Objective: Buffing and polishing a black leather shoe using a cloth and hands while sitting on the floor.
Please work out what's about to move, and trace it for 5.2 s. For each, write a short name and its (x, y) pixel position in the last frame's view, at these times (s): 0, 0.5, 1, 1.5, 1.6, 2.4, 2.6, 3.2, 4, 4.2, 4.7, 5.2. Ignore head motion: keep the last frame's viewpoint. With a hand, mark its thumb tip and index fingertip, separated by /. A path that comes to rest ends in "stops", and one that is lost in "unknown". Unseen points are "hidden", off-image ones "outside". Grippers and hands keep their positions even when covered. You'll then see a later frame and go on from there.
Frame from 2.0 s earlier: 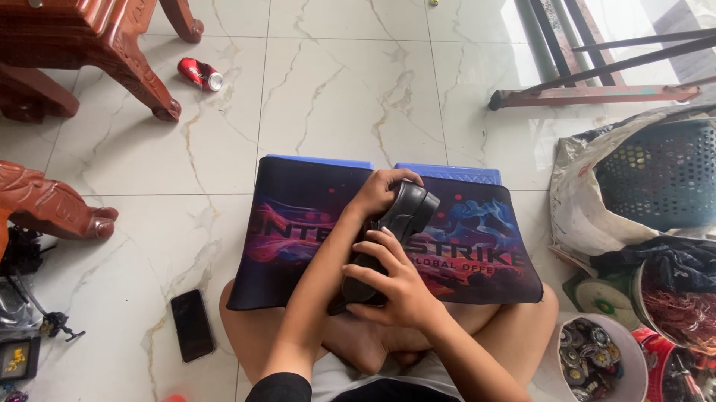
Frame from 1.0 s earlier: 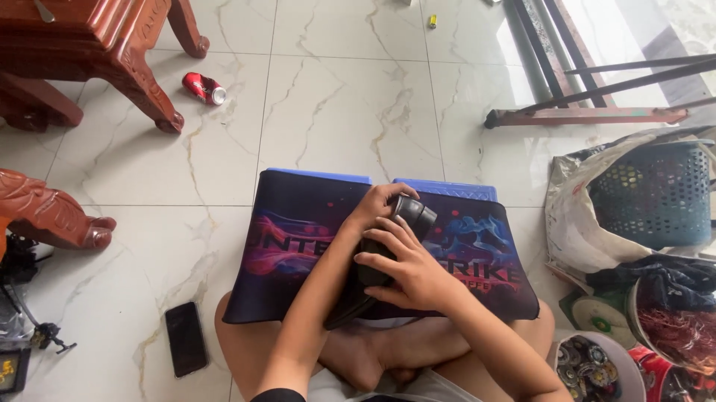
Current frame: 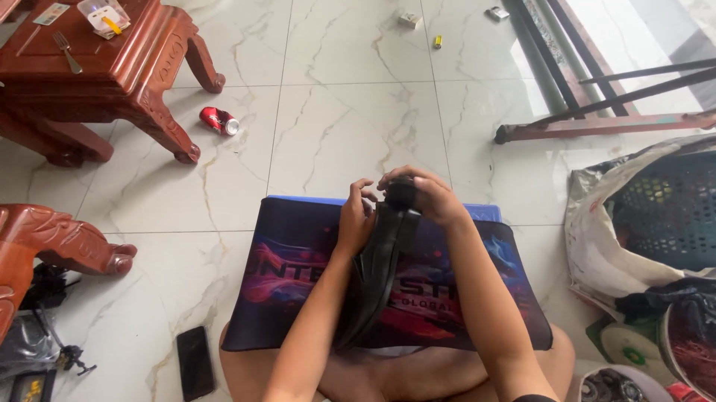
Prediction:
black shoe brush: (402, 193) (405, 190) (401, 191) (400, 182) (394, 184) (387, 189) (385, 191) (390, 183) (380, 183) (376, 190) (381, 187) (385, 182)
left hand: (376, 208)/(371, 186) (382, 201)/(372, 184) (381, 199)/(381, 189) (384, 204)/(378, 186) (383, 202)/(376, 184) (384, 203)/(375, 185) (382, 201)/(372, 182) (382, 202)/(370, 184) (379, 202)/(365, 184) (380, 201)/(365, 182) (383, 202)/(369, 183) (370, 193)/(369, 180)
right hand: (413, 177)/(387, 173) (408, 177)/(391, 177) (407, 178)/(390, 175) (429, 172)/(400, 160) (407, 179)/(392, 157) (431, 167)/(387, 176) (430, 175)/(388, 179) (429, 170)/(394, 167) (443, 173)/(384, 161) (428, 173)/(374, 176) (437, 170)/(383, 168) (434, 165)/(386, 159)

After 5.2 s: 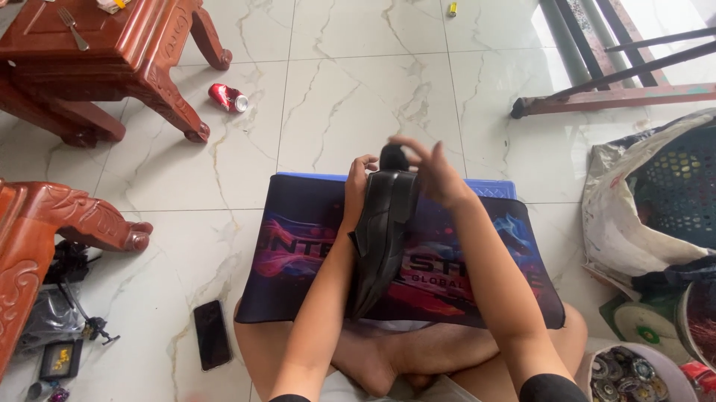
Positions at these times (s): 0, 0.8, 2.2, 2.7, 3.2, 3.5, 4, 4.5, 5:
black leather shoe: (380, 240) (388, 245) (388, 256) (380, 262) (395, 236) (397, 238) (385, 257) (378, 270) (377, 263)
black shoe brush: (393, 157) (398, 177) (377, 253) (399, 226) (367, 289) (358, 296) (372, 271) (371, 252) (373, 259)
left hand: (378, 169)/(377, 156) (385, 179)/(383, 165) (413, 198)/(421, 191) (410, 191)/(420, 190) (405, 195)/(418, 191) (406, 189)/(421, 191) (408, 191)/(419, 193) (412, 202)/(417, 194) (414, 209)/(416, 191)
right hand: (444, 139)/(394, 134) (396, 187)/(390, 172) (360, 285)/(358, 242) (379, 251)/(380, 214) (352, 317)/(345, 274) (346, 331)/(336, 279) (357, 299)/(354, 255) (350, 276)/(354, 239) (361, 287)/(353, 253)

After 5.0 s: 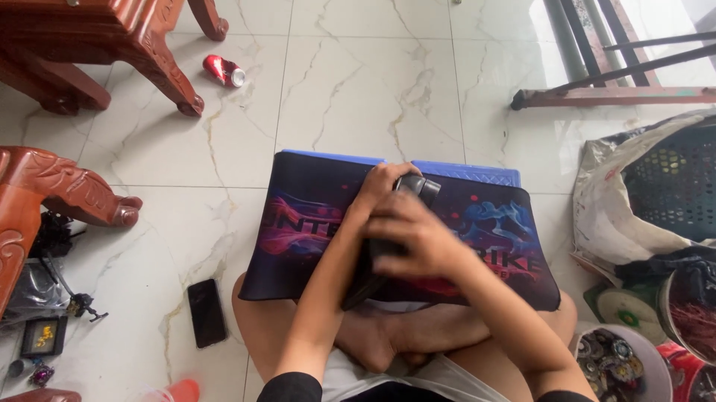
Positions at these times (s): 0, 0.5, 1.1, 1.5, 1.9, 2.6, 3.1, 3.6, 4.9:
black leather shoe: (378, 246) (385, 241) (380, 249) (384, 251) (394, 226) (389, 234) (400, 226) (391, 240) (401, 232)
black shoe brush: (386, 239) (402, 186) (391, 225) (381, 228) (390, 253) (394, 236) (370, 299) (398, 226) hidden
left hand: (417, 192)/(419, 175) (404, 177)/(404, 176) (410, 174)/(417, 168) (410, 177)/(418, 170) (408, 168)/(418, 166) (406, 165)/(417, 165) (407, 174)/(418, 169) (407, 171)/(415, 168) (406, 167)/(418, 168)
right hand: (373, 267)/(365, 232) (385, 198)/(384, 172) (368, 249)/(370, 220) (355, 257)/(358, 225) (377, 273)/(369, 240) (375, 251)/(372, 223) (376, 334)/(352, 303) (387, 241)/(383, 212) unknown

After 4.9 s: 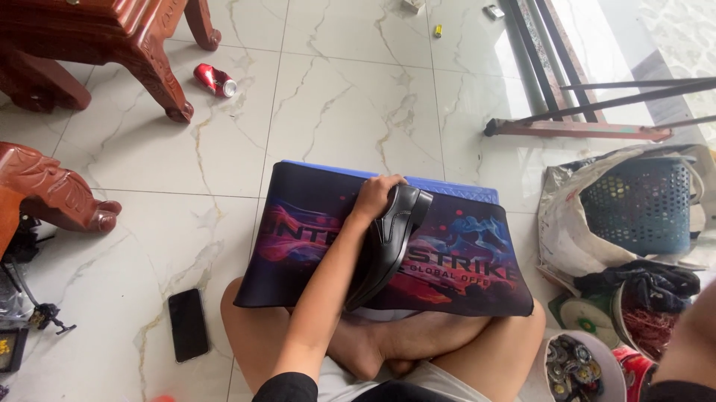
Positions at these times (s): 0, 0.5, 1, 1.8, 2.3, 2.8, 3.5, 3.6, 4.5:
black shoe brush: hidden hidden hidden (476, 222) hidden hidden (449, 207) stops
left hand: (395, 183)/(405, 185) (395, 184)/(405, 186) (400, 185)/(409, 185) (400, 188)/(410, 189) (401, 188)/(410, 188) (401, 190)/(410, 189) stops

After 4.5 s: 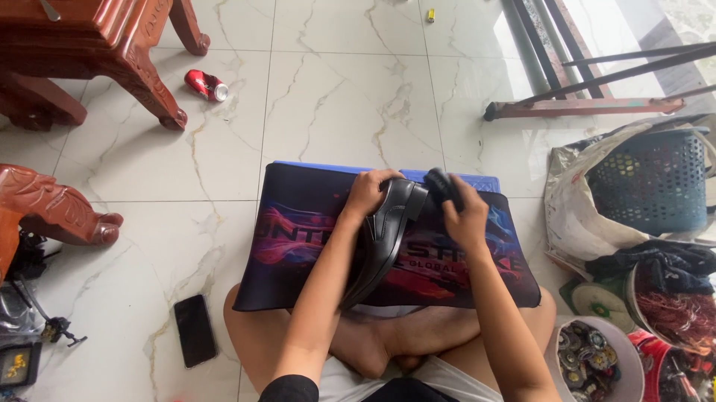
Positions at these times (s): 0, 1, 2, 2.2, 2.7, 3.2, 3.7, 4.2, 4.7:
black leather shoe: (384, 238) (372, 243) (383, 231) (370, 249) (385, 232) (381, 244) (386, 244) (387, 251) (381, 253)
black shoe brush: (443, 190) (361, 236) (358, 291) (381, 218) (358, 289) (398, 188) (413, 173) (418, 176) (409, 178)
left hand: (396, 182)/(404, 178) (394, 190)/(402, 181) (392, 185)/(403, 179) (389, 183)/(406, 178) (390, 182)/(404, 178) (392, 185)/(389, 172) (398, 187)/(381, 149) (401, 193)/(388, 154) (398, 191)/(384, 157)
right hand: (444, 202)/(447, 173) (363, 246)/(354, 227) (361, 315)/(342, 291) (362, 257)/(353, 241) (355, 303)/(339, 285) (394, 183)/(383, 169) (430, 152)/(403, 149) (433, 163)/(410, 161) (423, 158)/(399, 160)

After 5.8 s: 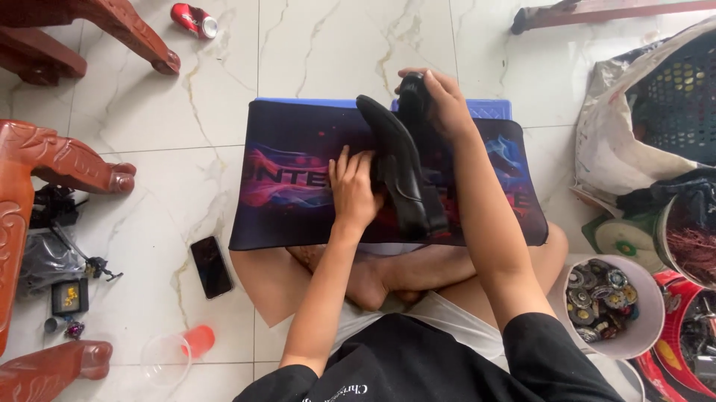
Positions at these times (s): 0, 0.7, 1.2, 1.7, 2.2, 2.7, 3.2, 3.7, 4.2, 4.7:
black leather shoe: (403, 170) (397, 177) (399, 186) (399, 189) (402, 166) (400, 173) (398, 169) (406, 200) (417, 195) (422, 201)
black shoe brush: (413, 98) (391, 101) (382, 149) (387, 172) (370, 248) (384, 190) (374, 188) (391, 188) (443, 120) (462, 129)
left hand: (377, 189)/(371, 149) (370, 165)/(385, 145) (377, 163)/(385, 148) (379, 159)/(384, 146) (378, 156)/(391, 143) (376, 159)/(391, 145) (388, 164)/(392, 144) (376, 188)/(392, 168) (395, 177)/(401, 170) (418, 184)/(418, 167)
right hand: (425, 76)/(404, 73) (381, 112)/(374, 87) (376, 165)/(369, 142) (383, 201)/(370, 177) (372, 259)/(354, 239) (369, 219)/(356, 195) (359, 212)/(357, 186) (386, 205)/(377, 183) (427, 142)/(428, 120) (453, 130)/(464, 115)

